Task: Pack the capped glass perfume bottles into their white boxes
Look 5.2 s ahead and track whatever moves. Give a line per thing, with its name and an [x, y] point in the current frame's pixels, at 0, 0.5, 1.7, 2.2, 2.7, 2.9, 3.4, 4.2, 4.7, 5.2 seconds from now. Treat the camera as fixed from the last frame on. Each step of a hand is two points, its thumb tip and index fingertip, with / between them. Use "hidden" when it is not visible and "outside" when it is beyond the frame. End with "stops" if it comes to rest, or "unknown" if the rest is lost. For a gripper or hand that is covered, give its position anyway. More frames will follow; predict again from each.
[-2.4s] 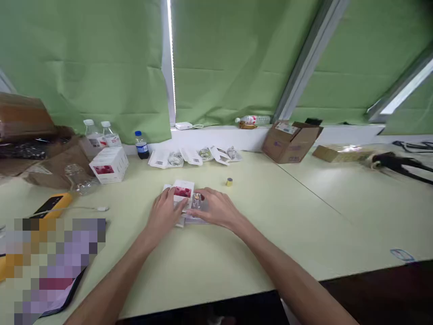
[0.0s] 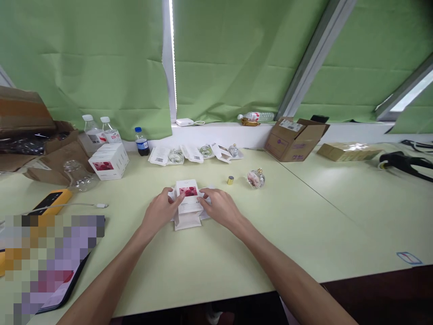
white perfume box with pink picture: [188, 200] [191, 196] [177, 183] [179, 188] [197, 200] [197, 200] [184, 201] [193, 194] stops
white cardboard insert: [204, 212] [204, 212] [200, 200] [257, 208] [282, 208] stops
left hand: [184, 195]/[176, 193] [183, 191]/[176, 189] [172, 182]/[165, 178] [176, 188]/[175, 188] [174, 182]/[176, 182] [177, 186]/[175, 186] [182, 189]/[185, 188] [187, 188]/[188, 184] [193, 197]/[189, 180] [191, 195]/[189, 187]
right hand: [201, 198]/[198, 193] [200, 198]/[196, 189] [206, 203]/[207, 210] [262, 208]/[264, 221] [229, 208]/[222, 210] [211, 203]/[208, 201] [187, 202]/[184, 187] [201, 190]/[197, 194] stops

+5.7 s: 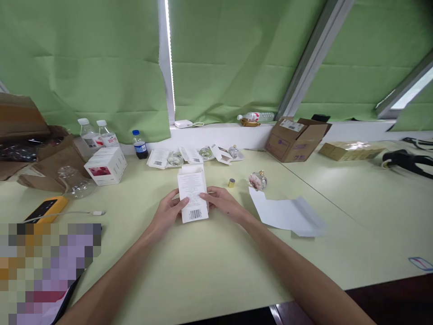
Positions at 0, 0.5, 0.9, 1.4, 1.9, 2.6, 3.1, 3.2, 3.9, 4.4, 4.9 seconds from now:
left hand: [189, 197]/[190, 190] [187, 199]/[189, 196] [182, 193]/[192, 191] [181, 192]/[192, 190] [186, 195]/[189, 194] [184, 194]/[191, 192] [189, 197]/[189, 191] [189, 198]/[189, 191] [188, 198]/[193, 193] [182, 192]/[189, 184] [187, 198]/[182, 188]
right hand: [203, 195]/[199, 196] [202, 195]/[197, 191] [203, 196]/[197, 190] [203, 197]/[198, 190] [203, 200]/[199, 195] [205, 195]/[198, 187] [204, 196]/[198, 190] [203, 197]/[200, 190] [201, 200]/[200, 194] [203, 193]/[195, 185] [206, 192]/[197, 185]

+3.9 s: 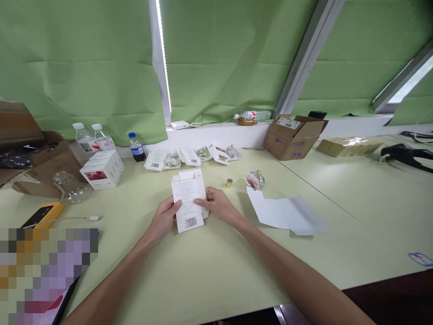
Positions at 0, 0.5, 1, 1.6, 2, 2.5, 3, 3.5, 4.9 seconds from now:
white perfume box with pink picture: [189, 200] [189, 190] stops
left hand: [184, 200]/[189, 195] [177, 194]/[185, 185] [183, 200]/[179, 190] [181, 196]/[181, 188] [180, 195]/[180, 190] [180, 196]/[178, 188] [181, 197]/[175, 184] [184, 199]/[178, 185] [184, 205]/[183, 187]
right hand: [197, 201]/[197, 196] [198, 194]/[191, 187] [201, 194]/[193, 186] [198, 197]/[193, 189] [199, 197]/[192, 188] [200, 199]/[200, 178] [204, 206]/[196, 178] [202, 205]/[196, 182] [200, 205]/[194, 183]

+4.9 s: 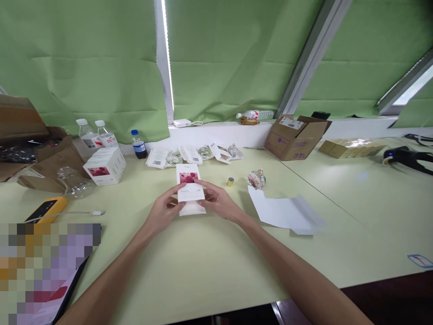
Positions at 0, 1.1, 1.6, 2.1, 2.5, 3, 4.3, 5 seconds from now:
left hand: [186, 202]/[185, 185] [182, 204]/[181, 177] [186, 201]/[185, 184] [187, 200]/[187, 187] [189, 202]/[188, 189] [190, 204]/[187, 184] [187, 202]/[182, 178] [186, 200]/[182, 177]

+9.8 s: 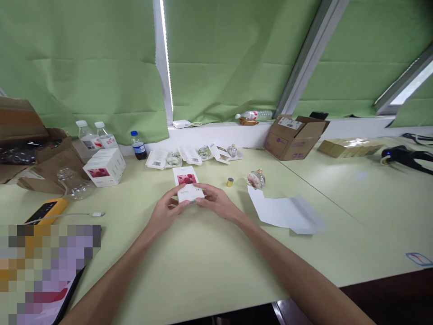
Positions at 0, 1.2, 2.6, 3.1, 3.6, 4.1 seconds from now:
white perfume box with pink picture: [187, 184] [176, 184] [147, 193] stops
white cardboard insert: [284, 212] [284, 212] [284, 212] [275, 211] [208, 207] [201, 207]
left hand: [187, 200]/[185, 186] [172, 192]/[166, 186] [188, 210]/[181, 218] [192, 214]/[184, 226] [185, 206]/[181, 214] [184, 204]/[181, 211]
right hand: [199, 201]/[194, 186] [197, 206]/[190, 196] [220, 188]/[213, 182] [275, 224]/[267, 220] [209, 220]/[210, 218] [213, 195]/[212, 192]

